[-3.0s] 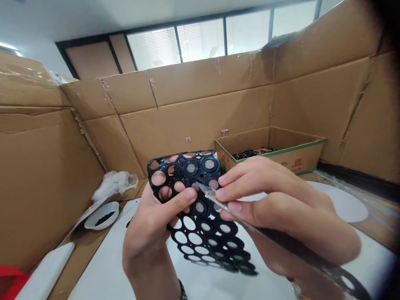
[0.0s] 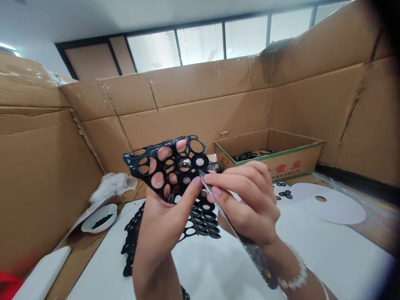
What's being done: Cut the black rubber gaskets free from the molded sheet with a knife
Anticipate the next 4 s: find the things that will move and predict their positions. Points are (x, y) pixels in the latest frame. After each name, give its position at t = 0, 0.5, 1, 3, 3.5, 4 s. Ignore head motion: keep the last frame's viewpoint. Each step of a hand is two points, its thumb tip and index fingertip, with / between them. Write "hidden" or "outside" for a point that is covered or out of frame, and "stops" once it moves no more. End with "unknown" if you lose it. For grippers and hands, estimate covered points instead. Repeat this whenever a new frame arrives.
black perforated rubber gasket sheet: (175, 175) (182, 168) (149, 169) (233, 178) (233, 180) (237, 181)
slim metal knife: (236, 229) (238, 203) (301, 131) (244, 140) (248, 139) (257, 133)
small black rubber gasket: (200, 162) (206, 158) (279, 121) hidden hidden hidden
left hand: (201, 173)/(179, 145) (210, 173)/(190, 143) (175, 161)/(155, 149) unknown
right hand: (211, 184)/(219, 210) (216, 172)/(213, 185) (284, 130)/(281, 127) (232, 144)/(230, 149) (235, 145)/(235, 150) (243, 142)/(241, 149)

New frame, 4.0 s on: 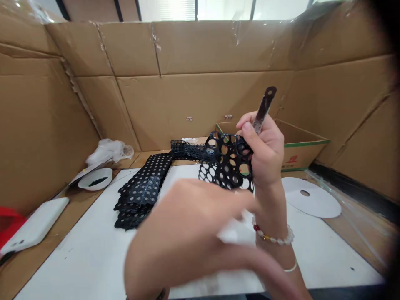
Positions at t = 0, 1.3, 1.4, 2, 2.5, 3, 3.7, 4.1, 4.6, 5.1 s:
black perforated rubber gasket sheet: (228, 161) (236, 169) (240, 179) (220, 156) (206, 152) (202, 151) (193, 139) (194, 134) (211, 139) (195, 140)
slim metal knife: (262, 112) (238, 135) (259, 128) hidden (309, 178) (289, 194) (229, 184) (239, 175) (270, 145) outside
left hand: (271, 260)/(232, 217) (260, 186)/(254, 188) (257, 172)/(251, 174) (237, 159)/(237, 143) (229, 154)/(220, 142) (220, 152)/(209, 146) (213, 150)/(221, 134) (215, 151)/(222, 135) (236, 152)/(235, 145) (219, 139)/(192, 107)
right hand: (244, 121)/(239, 129) (243, 131)/(229, 133) (254, 122)/(237, 122) (334, 144)/(277, 136) (254, 166)/(272, 137) (242, 177)/(252, 186) (217, 158)/(216, 177) (222, 148)/(218, 157) (256, 141)/(253, 137) (332, 122)/(312, 125)

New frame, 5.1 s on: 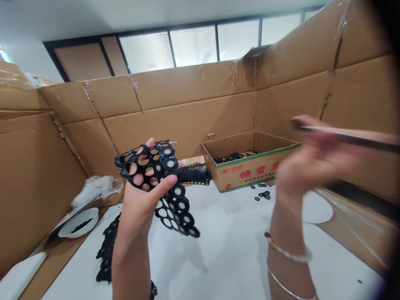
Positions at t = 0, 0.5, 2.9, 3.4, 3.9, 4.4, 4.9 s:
black perforated rubber gasket sheet: (159, 175) (160, 179) (158, 181) (151, 183) (142, 213) (156, 186) (138, 189)
slim metal knife: (344, 137) (222, 158) (220, 154) (195, 164) (358, 150) (191, 184) (164, 235)
small black rubber gasket: hidden hidden (191, 159) (172, 166) (331, 136) hidden hidden
left hand: (179, 171)/(156, 145) (172, 171)/(152, 145) (179, 196)/(187, 203) (175, 193)/(182, 189) (159, 200)/(162, 189) (164, 185)/(151, 149) (159, 194)/(142, 152)
right hand: (279, 139)/(268, 141) (198, 161)/(195, 157) (209, 148)/(208, 155) (184, 158)/(188, 165) (297, 135)/(282, 129) (182, 176)/(172, 178) (150, 209)/(147, 215)

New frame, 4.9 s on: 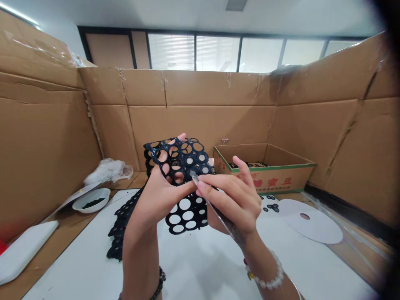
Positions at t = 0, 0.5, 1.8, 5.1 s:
black perforated rubber gasket sheet: (181, 171) (198, 162) (206, 191) (172, 179)
slim metal knife: (217, 211) (223, 208) outside hidden
left hand: (202, 178)/(187, 139) (207, 180)/(209, 141) (226, 192)/(211, 152) (173, 149)/(181, 143)
right hand: (204, 187)/(199, 192) (215, 181)/(211, 189) (388, 155)/(362, 145) unknown

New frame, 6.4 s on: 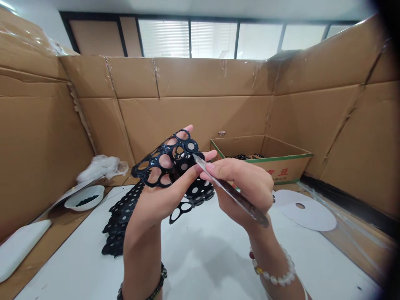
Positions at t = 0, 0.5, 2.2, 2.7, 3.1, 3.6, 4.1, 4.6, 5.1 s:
black perforated rubber gasket sheet: (175, 165) hidden (201, 177) (217, 171) (128, 154) (175, 169) (173, 168) (178, 168) (197, 171)
slim metal knife: (231, 191) (218, 174) (285, 169) (347, 170) (346, 163) (221, 170) (206, 196) (221, 202) (236, 181)
small black rubber gasket: hidden hidden hidden (270, 143) (313, 129) hidden hidden hidden hidden
right hand: (206, 173)/(205, 180) (211, 160)/(204, 170) (252, 154)/(246, 165) (310, 147)/(299, 150) (288, 137)/(278, 141) (203, 163)/(200, 164) (191, 175)/(189, 185) (200, 174)/(198, 190) (208, 168)/(214, 180)

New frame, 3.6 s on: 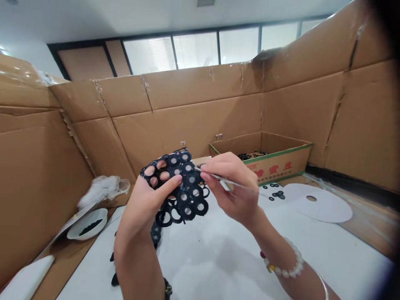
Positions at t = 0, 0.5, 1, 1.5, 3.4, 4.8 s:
black perforated rubber gasket sheet: (178, 183) (176, 184) (181, 184) (201, 183) (153, 172) (173, 169)
slim metal knife: (226, 180) (215, 211) (233, 217) (244, 190) (308, 134) (231, 183)
left hand: (186, 175)/(170, 166) (189, 179)/(177, 168) (193, 182)/(183, 157) (210, 187)/(215, 189) (172, 162)/(155, 147) (207, 169)/(190, 138)
right hand: (206, 175)/(203, 177) (195, 189)/(195, 200) (205, 188)/(205, 207) (212, 178)/(221, 191) (283, 127)/(280, 136) (213, 169)/(212, 175)

